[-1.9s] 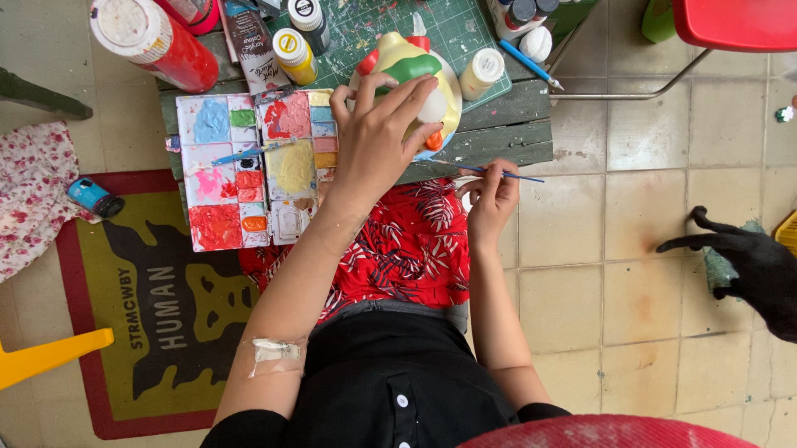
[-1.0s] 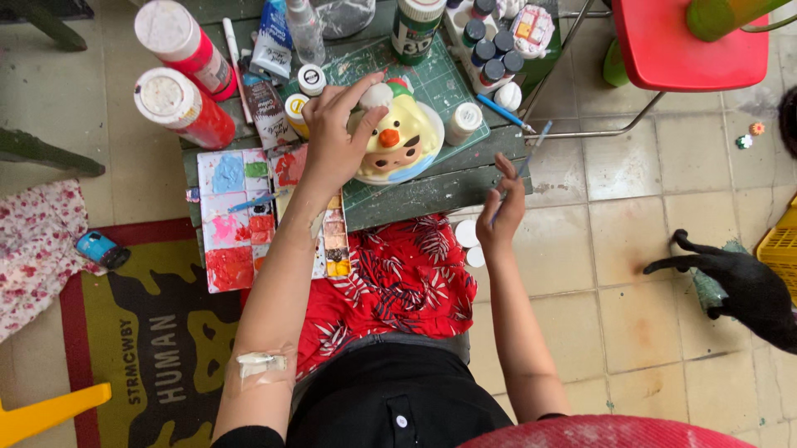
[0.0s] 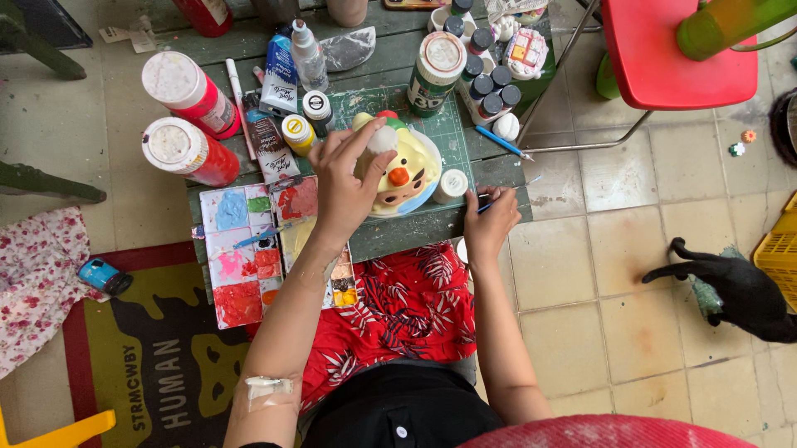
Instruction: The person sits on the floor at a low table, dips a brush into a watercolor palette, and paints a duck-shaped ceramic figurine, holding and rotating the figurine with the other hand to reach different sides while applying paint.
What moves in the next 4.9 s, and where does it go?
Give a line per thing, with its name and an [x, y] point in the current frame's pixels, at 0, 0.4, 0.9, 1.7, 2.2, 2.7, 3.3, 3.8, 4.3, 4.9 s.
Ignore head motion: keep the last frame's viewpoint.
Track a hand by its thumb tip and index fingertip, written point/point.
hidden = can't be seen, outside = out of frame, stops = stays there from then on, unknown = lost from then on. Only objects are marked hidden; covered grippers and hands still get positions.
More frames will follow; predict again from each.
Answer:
yellow duck ceramic figurine: [397, 164] [398, 185] [391, 171] [389, 167] [394, 169] [401, 176] [402, 176] [402, 177] [403, 177] [409, 176]
thin blue paintbrush: [493, 203] [505, 185] [534, 186] [553, 242] [518, 222] [500, 222] [496, 227] [492, 230] [489, 238] [557, 215]
small cream paint bottle with white cap: [451, 187] [451, 187] [496, 180] [501, 176] stops
left hand: [395, 156]/[382, 121] [392, 161]/[383, 132] [385, 145]/[375, 120] [370, 144]/[357, 123] [384, 165]/[361, 141] [398, 180]/[379, 150] [398, 180]/[378, 151] [398, 180]/[378, 150] [402, 180]/[380, 151] [408, 178]/[388, 149]
right hand: [467, 186]/[490, 189] [440, 209]/[473, 206] [475, 174]/[514, 173] [554, 256]/[554, 219] [527, 222]/[506, 210] [504, 214]/[493, 210] [498, 222]/[487, 215] [490, 224]/[481, 219] [485, 230]/[478, 227] [572, 214]/[569, 210]

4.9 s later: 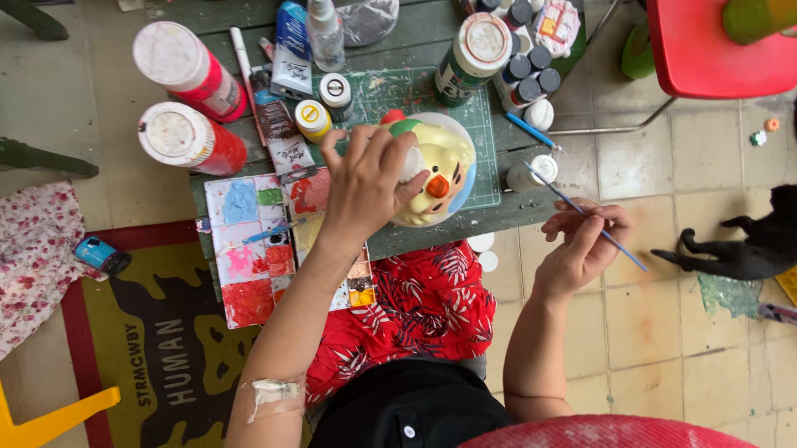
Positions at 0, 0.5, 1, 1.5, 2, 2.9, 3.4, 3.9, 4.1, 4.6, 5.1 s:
yellow duck ceramic figurine: [430, 169] [436, 173] [447, 165] [459, 158] [461, 160] [438, 168] [432, 172] [426, 171] [424, 169] [419, 167] [417, 167]
thin blue paintbrush: [585, 215] [578, 78] outside [283, 200] [280, 202] [557, 236] [539, 234] [527, 231] [525, 233] [517, 235] [513, 239]
left hand: [429, 172]/[408, 140] [445, 185]/[425, 150] [455, 175]/[437, 141] [485, 156]/[466, 120] [485, 161]/[467, 125] [461, 179]/[444, 147] [443, 176]/[426, 145] [423, 173]/[405, 142] [417, 170]/[398, 139] [409, 166]/[390, 135] [405, 164]/[387, 133]

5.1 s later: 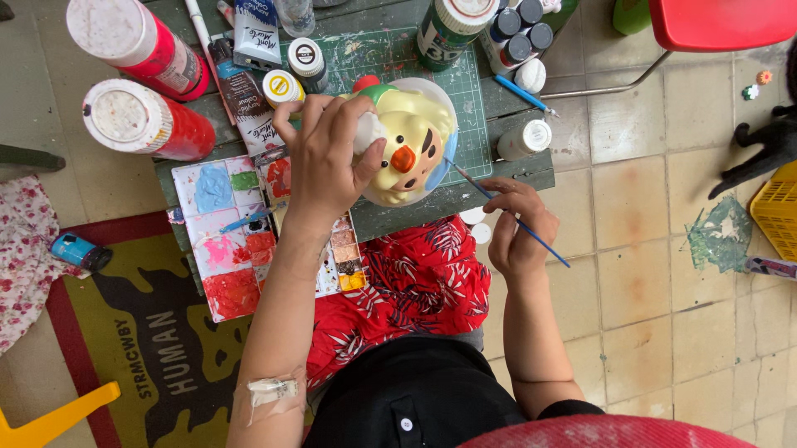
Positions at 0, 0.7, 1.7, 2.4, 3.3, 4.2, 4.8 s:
thin blue paintbrush: [507, 212] [517, 202] [502, 214] [498, 218] [483, 241] [500, 233] [523, 217]
right hand: [508, 205]/[502, 200] [516, 193]/[512, 189] [496, 200]/[488, 203] [494, 205]/[487, 206] [476, 228]/[471, 227] [499, 222]/[490, 218] [527, 210]/[514, 205]

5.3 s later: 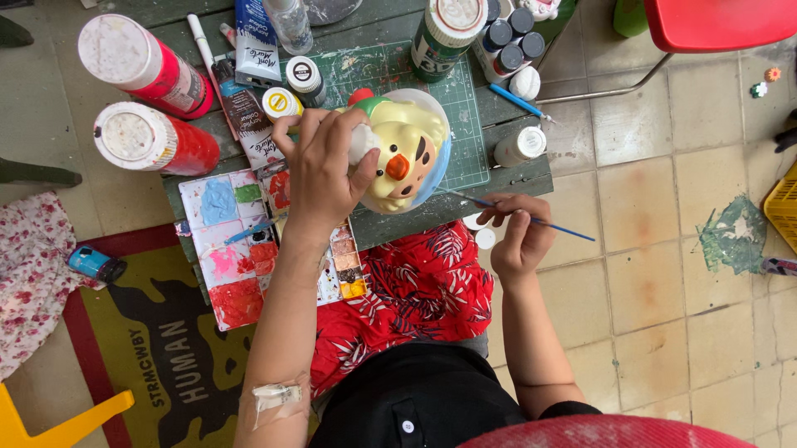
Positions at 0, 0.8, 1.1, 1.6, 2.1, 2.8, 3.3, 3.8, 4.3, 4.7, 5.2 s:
yellow duck ceramic figurine: [398, 149] [398, 155] [400, 154] [400, 155] [401, 155] [401, 158] [405, 172] [395, 148] [383, 138] stops
thin blue paintbrush: [516, 214] [506, 213] [505, 212] [506, 216] [505, 224] [523, 210] [518, 227] [519, 205] [498, 196] [492, 195] [488, 195]
left hand: [383, 148]/[362, 118] [392, 159]/[370, 129] [392, 158]/[371, 129] [391, 158]/[369, 128] [391, 159]/[371, 129] [395, 176]/[373, 144] [419, 212]/[423, 174] [406, 181]/[414, 148] [406, 209]/[388, 155] [409, 244]/[403, 235] [427, 259]/[419, 227]
right hand: [523, 210]/[509, 205] [505, 206]/[499, 200] [504, 202]/[498, 198] [505, 205]/[498, 202] [503, 213]/[492, 212] [527, 208]/[520, 200] [524, 220]/[519, 220] [530, 194]/[515, 192] [489, 184]/[485, 183] [476, 187]/[474, 185] [472, 186]/[471, 186]

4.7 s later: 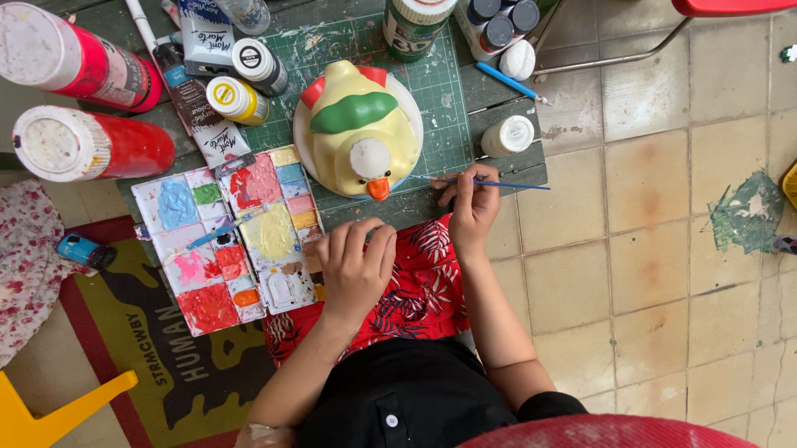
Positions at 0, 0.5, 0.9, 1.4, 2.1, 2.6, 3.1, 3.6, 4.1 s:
left hand: [393, 238]/[386, 230] [413, 252]/[405, 219] [412, 252]/[404, 219] [407, 250]/[402, 218] stops

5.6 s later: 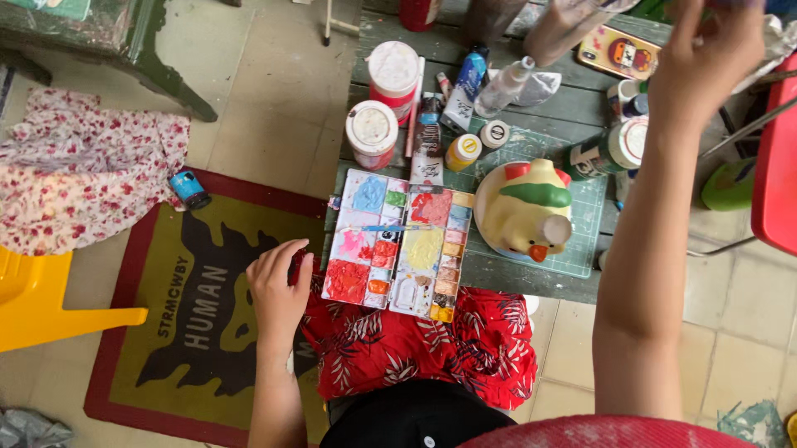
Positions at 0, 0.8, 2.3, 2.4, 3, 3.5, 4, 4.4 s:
thin blue paintbrush: [722, 5] [417, 197] [538, 289] [538, 289] [539, 282] stops
left hand: [311, 254]/[305, 241] [320, 253]/[310, 235] [460, 286]/[453, 262] stops
right hand: [697, 4]/[696, 11] [407, 200]/[409, 192] [523, 273]/[530, 273] [522, 273]/[529, 273] [522, 267]/[528, 267] stops

